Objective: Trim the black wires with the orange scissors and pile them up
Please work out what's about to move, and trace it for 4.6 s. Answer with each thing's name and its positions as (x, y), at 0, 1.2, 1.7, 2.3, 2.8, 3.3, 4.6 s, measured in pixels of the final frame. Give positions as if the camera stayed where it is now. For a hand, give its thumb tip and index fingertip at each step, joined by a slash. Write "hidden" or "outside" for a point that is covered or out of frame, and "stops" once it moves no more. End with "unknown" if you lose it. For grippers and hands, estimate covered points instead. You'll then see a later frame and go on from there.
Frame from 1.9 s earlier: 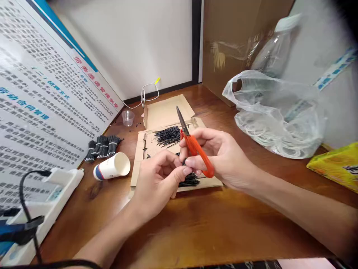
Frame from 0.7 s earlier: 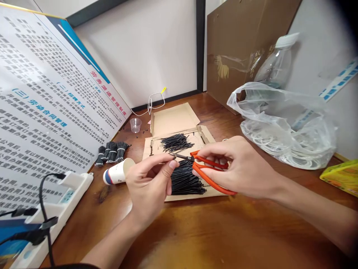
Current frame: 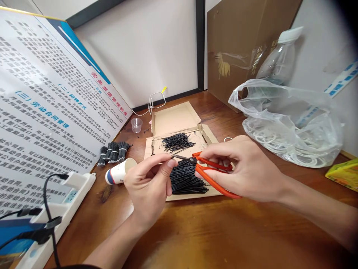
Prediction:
orange-handled scissors: (201, 164) (201, 160) (201, 163) (205, 154) (204, 154) (204, 154) (201, 170)
left hand: (173, 158)/(173, 158) (173, 158)/(172, 157) (174, 158)/(172, 159) (173, 156)/(171, 155) (175, 160)/(177, 158) (176, 159)/(181, 157) (179, 160)/(178, 161)
right hand: (197, 169)/(204, 175) (205, 163)/(203, 166) (202, 165)/(204, 170) (196, 161)/(209, 164) (196, 163)/(208, 167) (193, 166)/(203, 164) (204, 172)/(213, 184)

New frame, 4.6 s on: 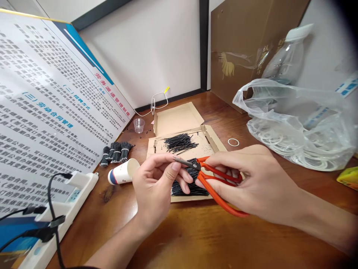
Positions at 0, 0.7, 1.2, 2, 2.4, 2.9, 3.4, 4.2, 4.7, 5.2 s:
orange-handled scissors: (204, 171) (203, 172) (203, 174) (205, 157) (197, 159) (192, 137) (203, 141) (205, 146) (206, 158) (206, 162)
short black wire: (176, 162) (175, 163) (176, 165) (193, 170) (191, 168) hidden hidden hidden hidden hidden
short black wire: hidden hidden hidden hidden hidden hidden hidden (187, 157) (183, 158) (177, 158)
left hand: (182, 161)/(181, 162) (184, 162)/(181, 163) (184, 164)/(181, 166) (191, 169)/(196, 172) (188, 167)/(194, 173) (179, 164)/(180, 165) (181, 169)/(184, 176) (186, 159)/(190, 165) (183, 162)/(189, 162) (179, 159)/(184, 164)
right hand: (208, 174)/(217, 186) (197, 176)/(210, 185) (198, 176)/(208, 187) (197, 173)/(198, 163) (195, 172)/(191, 161) (192, 142)/(191, 140) (201, 149)/(199, 144) (192, 158)/(201, 151) (194, 169)/(202, 166) (203, 167)/(209, 176)

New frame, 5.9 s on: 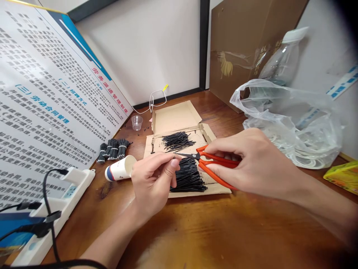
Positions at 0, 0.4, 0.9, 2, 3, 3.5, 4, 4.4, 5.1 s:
orange-handled scissors: (205, 160) (206, 162) (206, 162) (210, 162) (210, 162) (211, 161) stops
right hand: (205, 161)/(203, 165) (206, 163)/(211, 172) (208, 161)/(211, 169) (210, 166)/(217, 173) (209, 166)/(219, 175) (211, 163)/(219, 171) unknown

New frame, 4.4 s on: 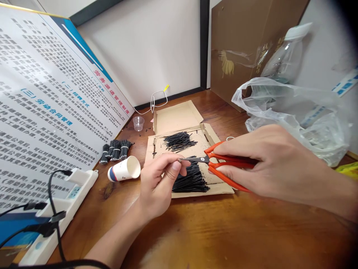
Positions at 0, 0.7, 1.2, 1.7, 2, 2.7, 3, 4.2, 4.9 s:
orange-handled scissors: (214, 161) (215, 163) (219, 154) (216, 159) (215, 162) (215, 160) (216, 163) hidden (217, 151)
short black wire: (179, 160) (180, 161) (178, 157) (181, 158) (181, 159) (182, 159) (182, 160) (181, 159) (184, 180)
left hand: (180, 162)/(189, 165) (182, 163)/(191, 167) (181, 156)/(184, 162) (184, 159)/(186, 165) (188, 160)/(187, 166) (186, 160)/(187, 164) (186, 160)/(188, 164) (185, 159)/(190, 165) (186, 163)/(184, 163)
right hand: (217, 161)/(228, 175) (214, 164)/(223, 172) (212, 156)/(221, 164) unknown

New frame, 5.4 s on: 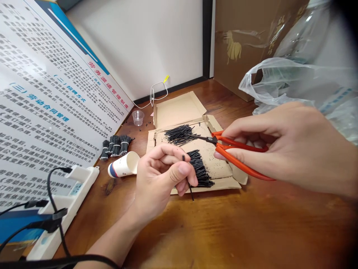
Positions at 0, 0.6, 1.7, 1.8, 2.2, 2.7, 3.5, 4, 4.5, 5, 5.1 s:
orange-handled scissors: (223, 145) (221, 143) (218, 124) (217, 125) (217, 126) (215, 131) (210, 150) (210, 153) (211, 153) (209, 157) (208, 157)
short black wire: (188, 178) (188, 181) (184, 132) (185, 133) hidden hidden hidden hidden hidden hidden hidden
left hand: (194, 163)/(185, 162) (200, 171)/(184, 164) (180, 135)/(182, 139) (182, 134)/(183, 137) (179, 152)/(180, 154) (182, 162)/(185, 167) (180, 154)/(187, 157) (180, 155)/(186, 159) (185, 155)/(187, 161) (186, 156)/(188, 167) (185, 156)/(188, 166)
right hand: (215, 147)/(227, 156) (215, 148)/(230, 156) (219, 127)/(226, 131) (218, 127)/(226, 131) (219, 128)/(228, 132) (216, 133)/(227, 139) (212, 152)/(214, 157) (210, 156)/(213, 161) (208, 157)/(215, 162) (208, 160)/(213, 164) (209, 160)/(213, 164)

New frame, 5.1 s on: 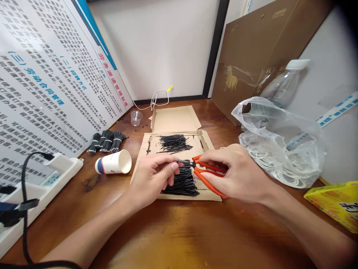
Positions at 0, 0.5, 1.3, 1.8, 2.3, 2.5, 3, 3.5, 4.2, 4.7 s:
left hand: (179, 163)/(179, 173) (177, 162)/(181, 169) (178, 161)/(181, 168) (179, 162)/(183, 171) (179, 161)/(180, 168) (181, 161)/(176, 167) (181, 160)/(175, 165) (181, 160)/(177, 167) (181, 161)/(178, 171) (181, 162)/(178, 175)
right hand: (199, 170)/(202, 175) (202, 167)/(200, 173) (204, 171)/(201, 173) (205, 171)/(201, 174) (204, 171)/(202, 174) (203, 172)/(204, 176) (205, 169)/(203, 177) (203, 172)/(198, 175) (206, 170)/(202, 174) (206, 170)/(212, 179)

